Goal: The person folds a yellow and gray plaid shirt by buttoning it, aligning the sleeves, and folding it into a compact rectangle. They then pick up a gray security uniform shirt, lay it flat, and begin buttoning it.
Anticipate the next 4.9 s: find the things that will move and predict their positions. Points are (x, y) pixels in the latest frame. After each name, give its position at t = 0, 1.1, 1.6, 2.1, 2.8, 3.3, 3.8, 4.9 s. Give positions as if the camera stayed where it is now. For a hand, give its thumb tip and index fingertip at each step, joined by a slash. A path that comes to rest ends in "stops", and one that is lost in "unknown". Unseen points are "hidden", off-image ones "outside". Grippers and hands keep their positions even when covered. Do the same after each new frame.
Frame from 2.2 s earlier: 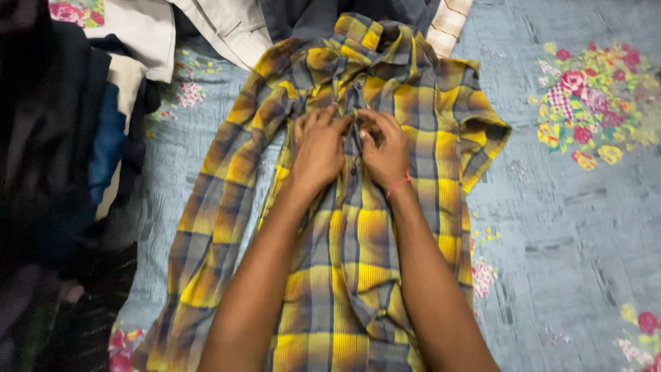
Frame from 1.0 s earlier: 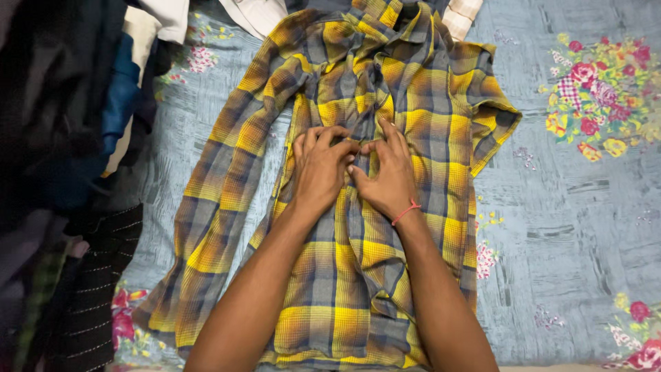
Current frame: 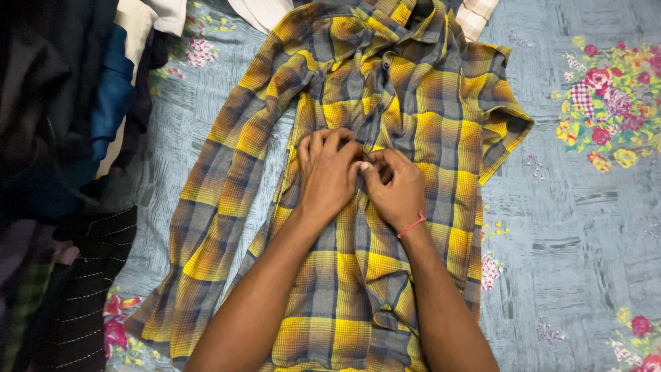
left hand: (359, 163)/(357, 152) (361, 155)/(359, 149) (368, 158)/(361, 152) (366, 160)/(360, 152) (367, 161)/(363, 157) (363, 157)/(358, 155) (362, 160)/(361, 150) (343, 223)/(347, 188)
right hand: (365, 165)/(370, 159) (368, 163)/(370, 157) (379, 159)/(375, 152) (372, 161)/(370, 154) (368, 164)/(368, 150) (368, 163)/(372, 149) (375, 156)/(382, 146) (353, 226)/(364, 211)

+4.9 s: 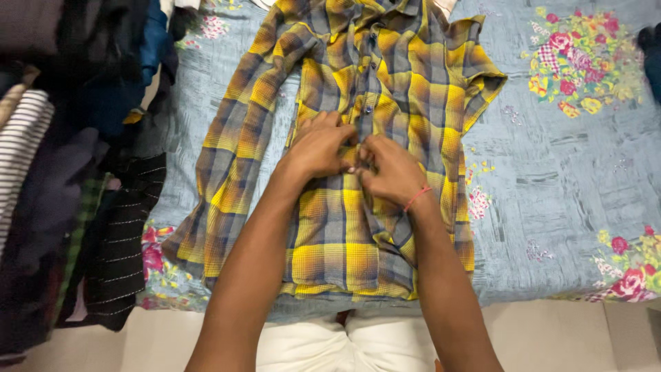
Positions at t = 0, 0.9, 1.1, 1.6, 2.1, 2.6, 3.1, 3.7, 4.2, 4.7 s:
yellow and gray plaid shirt: (367, 134) (366, 136) (366, 137) (369, 131) (370, 128) (372, 130) (380, 123) (373, 123) stops
left hand: (349, 171)/(352, 140) (353, 170)/(356, 160) (352, 168)/(355, 159) (365, 149)/(365, 143) (370, 150)/(367, 142) (369, 154)/(369, 144) (368, 148)/(368, 139) (368, 154)/(367, 144) (366, 154)/(366, 148) (361, 155)/(360, 150)
right hand: (359, 169)/(367, 157) (375, 161)/(374, 138) (374, 163)/(371, 139) (380, 152)/(380, 129) (379, 156)/(375, 136) (379, 154)/(377, 136) (372, 156)/(374, 136) (375, 158)/(375, 136) (376, 149)/(377, 137) (366, 154)/(368, 136)

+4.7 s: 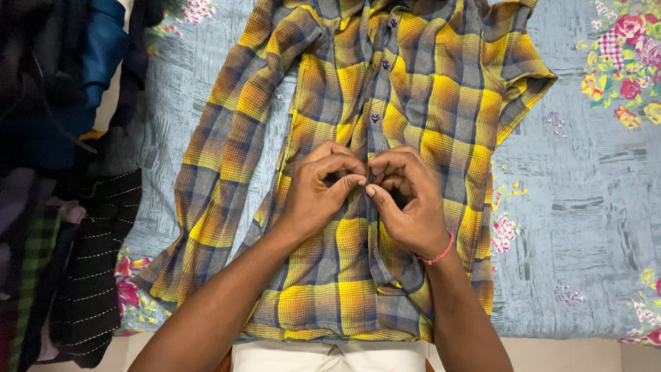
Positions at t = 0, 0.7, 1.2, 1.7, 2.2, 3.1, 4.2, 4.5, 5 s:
yellow and gray plaid shirt: (374, 146) (371, 147) (372, 148) (381, 163) (372, 158) stops
left hand: (363, 181)/(362, 174) (360, 178)/(359, 174) (367, 174)/(361, 166) (357, 253)/(347, 239) (356, 256)/(369, 234) (370, 254)/(368, 243) (373, 263)/(373, 253) (371, 262)/(371, 252) (369, 259)/(371, 252)
right hand: (368, 185)/(371, 164) (371, 184)/(375, 159) (391, 165)/(399, 142) (376, 281)/(387, 259) (403, 247)/(404, 243) (384, 251)/(386, 245) (386, 256)/(388, 253) (395, 258)/(390, 250) (380, 257)/(385, 248)

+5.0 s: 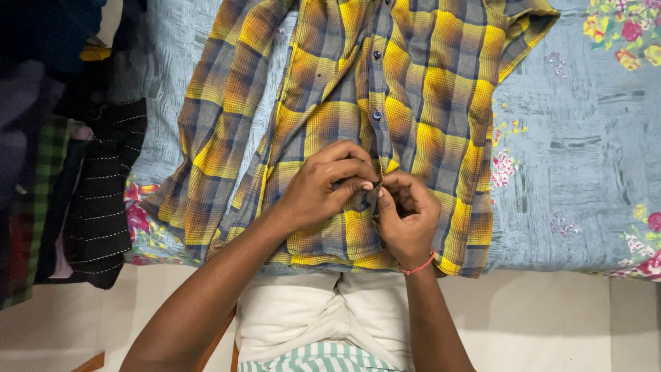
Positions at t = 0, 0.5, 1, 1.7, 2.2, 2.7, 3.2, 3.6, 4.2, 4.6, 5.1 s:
yellow and gray plaid shirt: (376, 88) (373, 88) (373, 91) (373, 90) (375, 90) (369, 92) (385, 101) (389, 94) (390, 119) (392, 115) (381, 116)
left hand: (368, 186)/(371, 179) (359, 184)/(370, 177) (372, 187)/(370, 177) (369, 190)/(368, 184) (370, 188)/(366, 183) (353, 205)/(346, 190) (295, 248)/(306, 234) (325, 271)/(318, 249) (359, 339)/(331, 309) (251, 170)/(219, 126) outside
right hand: (379, 189)/(384, 179) (376, 190)/(383, 182) (376, 188)/(381, 176) (385, 188)/(388, 184) (382, 189)/(385, 190) (405, 219)/(412, 206) (499, 233)/(494, 233) (466, 244)/(492, 224) (402, 315)/(408, 292) (415, 214)/(415, 210) (371, 175)/(371, 170)

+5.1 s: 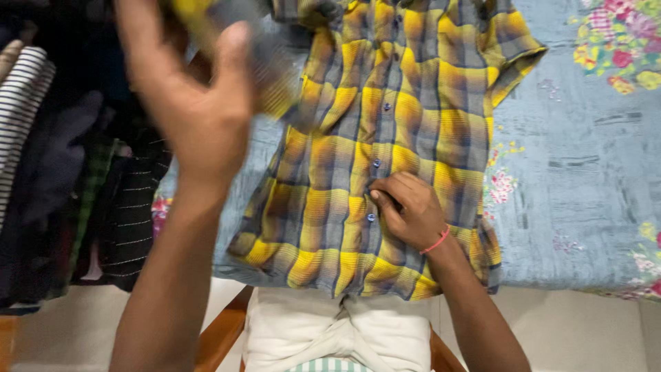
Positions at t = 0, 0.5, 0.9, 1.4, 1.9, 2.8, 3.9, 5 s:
yellow and gray plaid shirt: (381, 134) (383, 130) (376, 134) (379, 131) (373, 141) (380, 143) (379, 151) (382, 143)
left hand: (255, 49)/(214, 2) (378, 155)/(373, 130) (331, 133)/(319, 102) (283, 179)/(280, 145) (221, 235)/(215, 192) (337, 79)/(351, 59) (311, 71)/(309, 67) (294, 49)/(296, 39)
right hand: (377, 192)/(377, 187) (417, 160)/(451, 126) (414, 156)/(413, 145) (622, 220)/(654, 167) (608, 210)/(636, 162) (506, 312)/(488, 305) (536, 242)/(541, 260) (496, 287)/(517, 198)

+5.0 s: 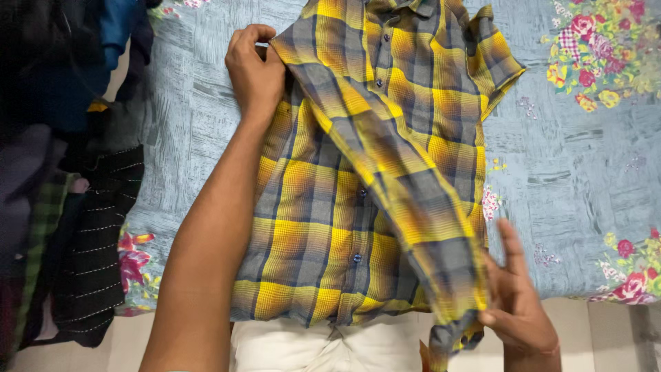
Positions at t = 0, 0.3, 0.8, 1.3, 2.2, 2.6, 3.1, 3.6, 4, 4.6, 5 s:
yellow and gray plaid shirt: (367, 160) (366, 164) (363, 156) (366, 155) (362, 157) (362, 157) (367, 152) (387, 158) (366, 158) (365, 161) (369, 169)
left hand: (270, 46)/(272, 35) (269, 41)/(269, 34) (259, 44)/(263, 18) (267, 30)/(269, 4) (341, 56)/(360, 28) (412, 172)/(421, 137) (411, 168)/(422, 132) (408, 149)/(415, 123) (336, 67)/(338, 46) (390, 117)/(391, 95) (386, 149)/(397, 108)
right hand: (481, 316)/(499, 221) (462, 309)/(463, 255) (422, 140)/(422, 128) outside (484, 113)/(496, 97) (472, 117)/(495, 97) (537, 90)/(543, 70) (589, 34)/(595, 2) (423, 157)/(421, 142) (497, 116)/(506, 100) (487, 110)/(512, 89)

